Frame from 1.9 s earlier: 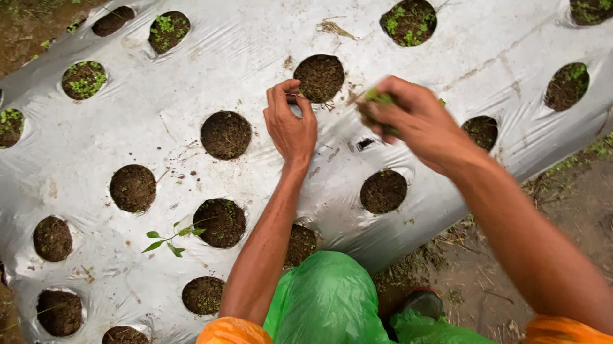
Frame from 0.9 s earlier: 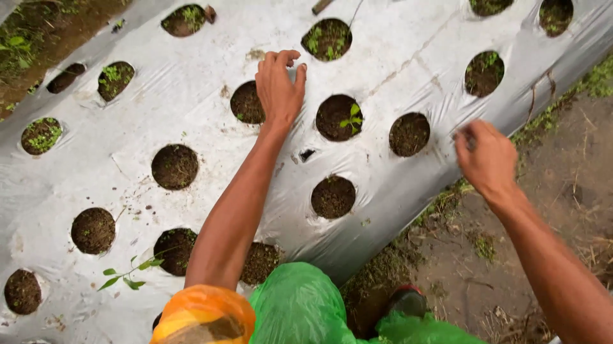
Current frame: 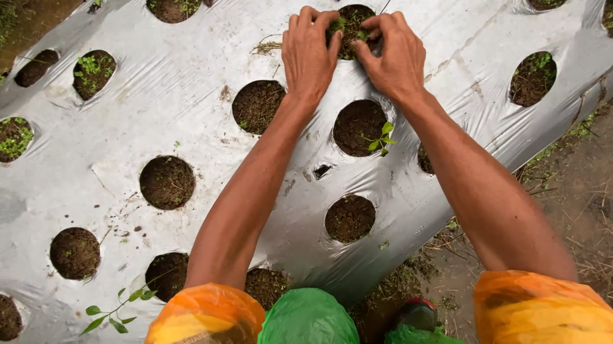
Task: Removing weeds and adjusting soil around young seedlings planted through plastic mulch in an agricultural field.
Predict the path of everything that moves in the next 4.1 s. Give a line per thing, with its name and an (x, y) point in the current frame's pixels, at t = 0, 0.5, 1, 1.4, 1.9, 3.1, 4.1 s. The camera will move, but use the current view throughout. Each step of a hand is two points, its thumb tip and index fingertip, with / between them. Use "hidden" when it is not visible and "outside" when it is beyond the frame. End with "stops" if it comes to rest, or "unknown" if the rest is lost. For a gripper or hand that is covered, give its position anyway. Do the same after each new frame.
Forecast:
left hand: (341, 31)/(336, 17) (334, 38)/(332, 40) (323, 28)/(331, 26) (341, 38)/(342, 18) (331, 39)/(338, 37) (328, 37)/(336, 35) (327, 39)/(336, 32)
right hand: (355, 41)/(365, 26) (353, 45)/(358, 39) (374, 35)/(372, 32) (369, 45)/(365, 39) (363, 34)/(359, 29) (359, 49)/(363, 30) (368, 30)/(351, 7)

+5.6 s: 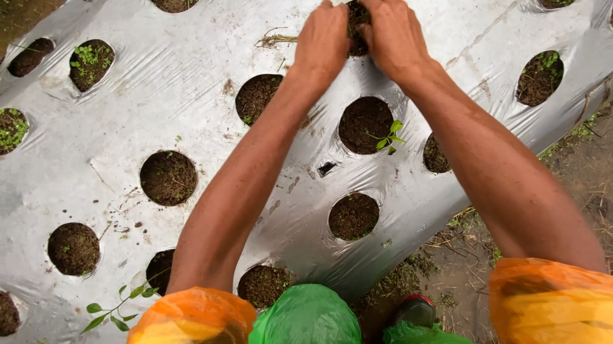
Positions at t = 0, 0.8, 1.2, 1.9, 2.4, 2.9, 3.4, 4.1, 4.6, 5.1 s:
clump of weeds with muddy roots: (357, 29) (445, 30) (486, 78) (527, 143) hidden hidden hidden hidden hidden hidden
small tuft of green weeds: hidden hidden (382, 22) (456, 23) hidden hidden hidden hidden hidden hidden
left hand: (341, 41)/(339, 13) (344, 30)/(360, 35) (377, 35)/(377, 16) (458, 37)/(470, 29) (486, 244)/(493, 240) (468, 270)/(485, 240) (429, 278)/(436, 261) (578, 290)/(577, 280) outside/(611, 194) outside
right hand: (372, 31)/(354, 1) (443, 17)/(448, 16) (484, 70)/(492, 65) (530, 133)/(531, 131) (502, 268)/(500, 244) (470, 272)/(478, 250) (476, 302)/(476, 279) outside outside outside

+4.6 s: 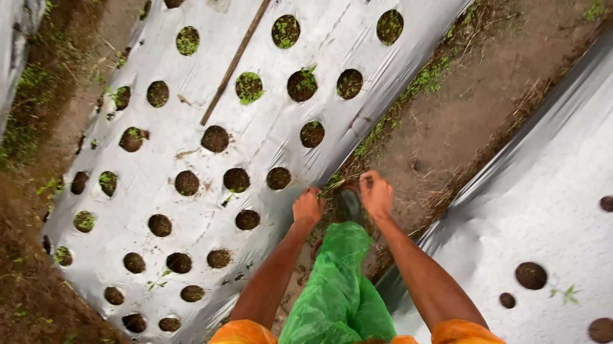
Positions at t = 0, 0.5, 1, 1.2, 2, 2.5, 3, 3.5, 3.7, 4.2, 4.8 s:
handful of small weeds and mud: hidden hidden hidden hidden hidden (379, 137) (379, 139) (374, 141) (367, 146) (382, 140) (381, 125)
left hand: (322, 200)/(318, 194) (348, 171)/(347, 172) (362, 166)/(362, 165) (370, 158)/(370, 156) (359, 151)/(357, 152) (361, 149)/(360, 149) (363, 148)/(363, 146) (363, 143)/(362, 142) stops
right hand: (365, 181)/(363, 177) (392, 139)/(389, 133) (417, 134)/(411, 131) (410, 141)/(405, 138) (384, 139)/(384, 136) (381, 136)/(381, 133) (379, 140)/(380, 136) (372, 140)/(374, 138) (366, 145)/(368, 143) (380, 139)/(382, 138) (379, 125)/(381, 122)

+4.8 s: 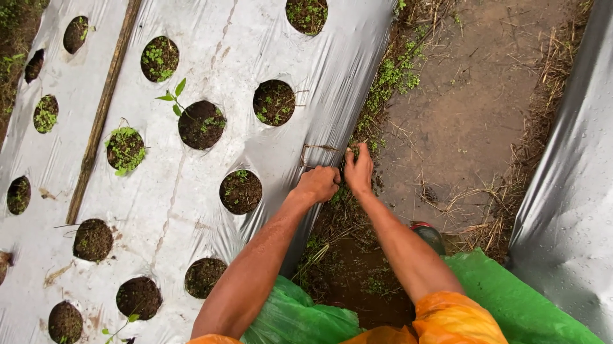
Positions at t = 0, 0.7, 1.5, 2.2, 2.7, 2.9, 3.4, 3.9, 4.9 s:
handful of small weeds and mud: (353, 150) (344, 183) (342, 187) (342, 190) (352, 163) (357, 160) (355, 158) (357, 158) (360, 164)
left hand: (336, 183)/(336, 181) (338, 184)/(337, 183) (339, 184)/(338, 180) (339, 183)/(337, 180) (337, 184)/(337, 181) (337, 184)/(337, 181) (336, 184)/(337, 181) (337, 183)/(338, 167) (337, 183)/(337, 172)
right hand: (350, 150)/(352, 146) (344, 189)/(339, 178) (342, 190)/(340, 186) (341, 197)/(340, 191) (349, 163)/(351, 158) (353, 157)/(358, 152) (354, 157)/(356, 151) (355, 157)/(358, 154) (357, 161)/(359, 159)

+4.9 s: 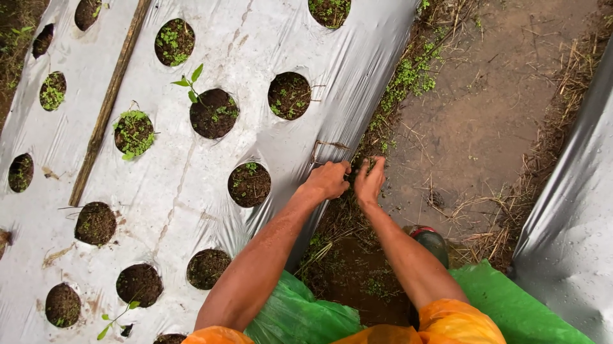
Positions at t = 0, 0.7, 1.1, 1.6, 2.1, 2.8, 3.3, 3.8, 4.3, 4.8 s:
handful of small weeds and mud: (370, 164) (362, 159) (353, 178) (352, 184) (355, 182) (370, 171) (366, 160) (361, 163) (348, 184) (356, 173)
right hand: (368, 161)/(369, 159) (359, 155)/(358, 153) (349, 180)/(351, 169) (352, 188)/(350, 180) (352, 186)/(354, 176) (365, 169)/(368, 163) (362, 167)/(369, 150) (360, 165)/(364, 153) (343, 186)/(342, 179) (357, 170)/(355, 166)

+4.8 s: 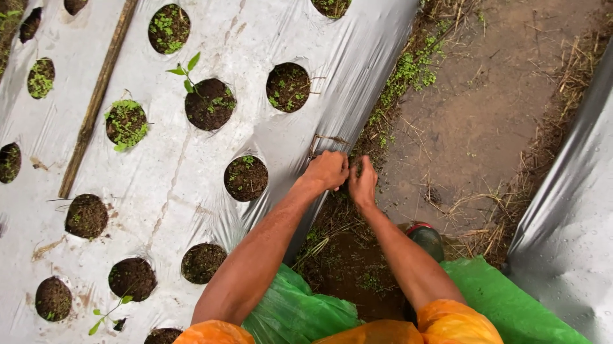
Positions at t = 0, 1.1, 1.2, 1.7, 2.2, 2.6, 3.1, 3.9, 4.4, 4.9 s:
handful of small weeds and mud: (355, 167) (351, 183) (359, 178) (411, 161) (373, 184) stops
left hand: (347, 168)/(344, 170) (347, 169)/(346, 168) (347, 170)/(345, 168) (350, 173)/(348, 171) (286, 142)/(288, 144) (218, 204)/(215, 206) (230, 188)/(222, 189) (234, 187)/(225, 184) (229, 185)/(226, 182) (227, 187)/(227, 184)
right hand: (355, 165)/(354, 160) (350, 193)/(351, 177) (359, 187)/(359, 174) (413, 172)/(432, 155) (347, 143)/(351, 139) (251, 172)/(250, 162) (249, 169)/(256, 165) (247, 165)/(252, 162) (248, 165)/(251, 163) (245, 173)/(249, 167)

